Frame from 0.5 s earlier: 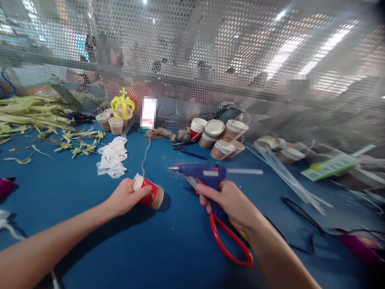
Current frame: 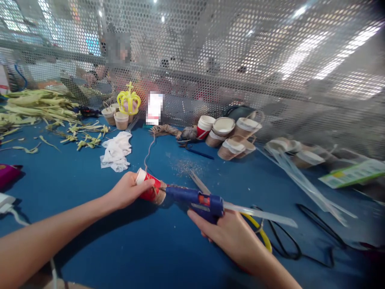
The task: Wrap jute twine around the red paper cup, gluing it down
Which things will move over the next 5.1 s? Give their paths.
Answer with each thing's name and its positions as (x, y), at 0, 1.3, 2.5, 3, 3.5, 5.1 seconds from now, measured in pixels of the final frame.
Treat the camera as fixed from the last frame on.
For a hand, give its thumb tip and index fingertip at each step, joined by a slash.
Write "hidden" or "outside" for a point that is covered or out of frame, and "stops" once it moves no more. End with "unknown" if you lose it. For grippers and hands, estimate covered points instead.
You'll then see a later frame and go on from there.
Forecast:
blue hot glue gun: (197, 201) (199, 200) (201, 195) (201, 200) (197, 207) (197, 206)
left hand: (157, 182)/(161, 189) (156, 184)/(160, 192) (156, 189)/(151, 201) (157, 185)/(160, 191) stops
right hand: (190, 209)/(195, 215) (193, 206)/(193, 212) (192, 204)/(205, 217) (192, 210)/(203, 223) (190, 215)/(194, 219) (193, 213)/(195, 221)

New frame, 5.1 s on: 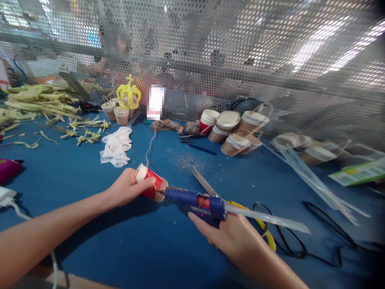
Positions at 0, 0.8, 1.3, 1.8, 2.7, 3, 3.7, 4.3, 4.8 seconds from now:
red paper cup partly wrapped in twine: (152, 183) (153, 185) (152, 184) (153, 187) (155, 193) (155, 194) (156, 195) (150, 181) (148, 177)
blue hot glue gun: (199, 202) (201, 191) (215, 159) (198, 159) (207, 163) (210, 164) stops
jute twine: (150, 147) (150, 147) (150, 147) (150, 147) (178, 155) (177, 156) (168, 159) (150, 147) (150, 147)
left hand: (157, 180)/(160, 189) (156, 185)/(149, 196) (155, 183)/(147, 194) unknown
right hand: (193, 210)/(196, 218) (192, 199)/(204, 213) (208, 165)/(213, 173) (190, 159)/(192, 168) (173, 164)/(176, 170) (172, 166)/(175, 172) (166, 173)/(169, 180) (175, 165)/(171, 171) (160, 183)/(163, 183)

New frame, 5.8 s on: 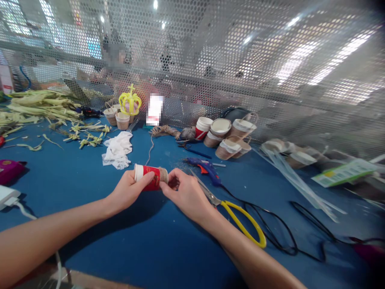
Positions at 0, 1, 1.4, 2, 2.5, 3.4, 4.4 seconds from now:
red paper cup partly wrapped in twine: (152, 178) (149, 176) (150, 180) (158, 186) (159, 186) (156, 190) (157, 203)
jute twine: (151, 149) (151, 149) (151, 149) (151, 149) (151, 149) (151, 149) (154, 160)
left hand: (155, 173)/(160, 182) (153, 167)/(155, 172) (154, 167)/(156, 176) (161, 191)/(166, 188) (161, 192)/(166, 189) (161, 194)/(163, 192) (166, 195)/(153, 204)
right hand: (162, 183)/(167, 187) (177, 172)/(172, 177) (171, 182)/(173, 178) (168, 188)/(176, 191) (166, 193)/(177, 193) (173, 187)/(176, 197) (174, 204)/(157, 185)

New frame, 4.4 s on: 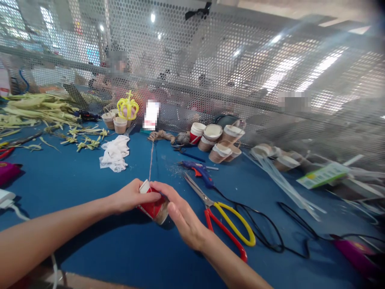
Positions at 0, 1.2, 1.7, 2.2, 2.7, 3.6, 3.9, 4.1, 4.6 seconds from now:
red paper cup partly wrapped in twine: (154, 203) (150, 184) (149, 174) stops
blue hot glue gun: (199, 169) (201, 156) (188, 178) (186, 183) (183, 192) (186, 188) (186, 188) (184, 193) (182, 195)
jute twine: (151, 162) (147, 149) stops
left hand: (162, 195)/(149, 204) (154, 171)/(152, 181) (153, 163)/(154, 171) (153, 163)/(157, 172) (153, 163)/(150, 172) (153, 165)/(158, 176) (153, 165)/(157, 176) (152, 164)/(153, 175) (152, 163)/(148, 171)
right hand: (170, 203)/(153, 185) (201, 167)/(202, 168) (180, 185)/(181, 190) (180, 188)/(180, 193) (179, 197)/(180, 197) (179, 193)/(182, 196) (180, 194)/(182, 195) (179, 197)/(182, 198) (183, 199)/(180, 199)

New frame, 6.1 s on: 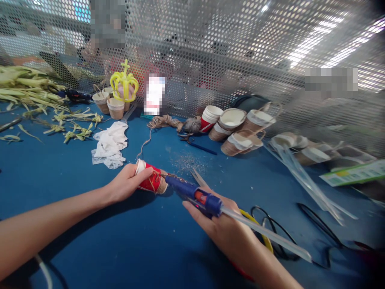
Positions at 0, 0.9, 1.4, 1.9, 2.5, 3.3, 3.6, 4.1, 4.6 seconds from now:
red paper cup partly wrapped in twine: (152, 178) (152, 179) (152, 180) (152, 176) (151, 175) (151, 179) (158, 194) (157, 191) (159, 197)
blue hot glue gun: (197, 196) (201, 194) (200, 192) (196, 200) (207, 183) (193, 155) (197, 158) stops
jute twine: (146, 142) (146, 142) (146, 142) (146, 142) (146, 142) (146, 142) (155, 148) (182, 147) (186, 151)
left hand: (155, 169)/(162, 178) (155, 172)/(162, 181) (154, 173)/(160, 183) (154, 166)/(156, 180) (153, 164)/(150, 177) (154, 173)/(144, 187) (159, 193)/(150, 206) (163, 188)/(163, 188) (165, 193)/(168, 193)
right hand: (191, 198)/(188, 204) (191, 198)/(189, 196) (194, 197)/(191, 200) (191, 205)/(194, 211) (194, 193)/(195, 194) (196, 154)/(197, 157) (153, 164)/(148, 178) (178, 162)/(176, 164) (178, 164)/(177, 161)

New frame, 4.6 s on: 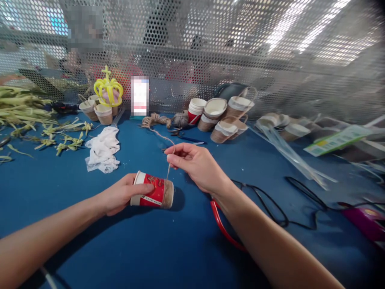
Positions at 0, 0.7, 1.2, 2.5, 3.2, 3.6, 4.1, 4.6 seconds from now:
red paper cup partly wrapped in twine: (153, 191) (155, 191) (155, 192) (149, 176) (151, 175) (152, 178) (150, 182) (160, 196)
jute twine: (170, 144) (168, 146) (163, 149) (144, 146) (144, 146) (144, 146) (144, 146) (152, 154)
left hand: (158, 187)/(162, 187) (159, 191)/(159, 192) (158, 196)/(162, 194) (155, 166)/(159, 168) (159, 182)/(161, 174) (158, 193)/(163, 187) (153, 167)/(156, 172) (166, 180)/(160, 194)
right hand: (166, 157)/(166, 155) (164, 161)/(164, 160) (161, 169)/(160, 169) (167, 172)/(169, 176) (168, 177)/(167, 176) (169, 177)/(171, 179) (166, 189)/(171, 191) (161, 169)/(156, 183)

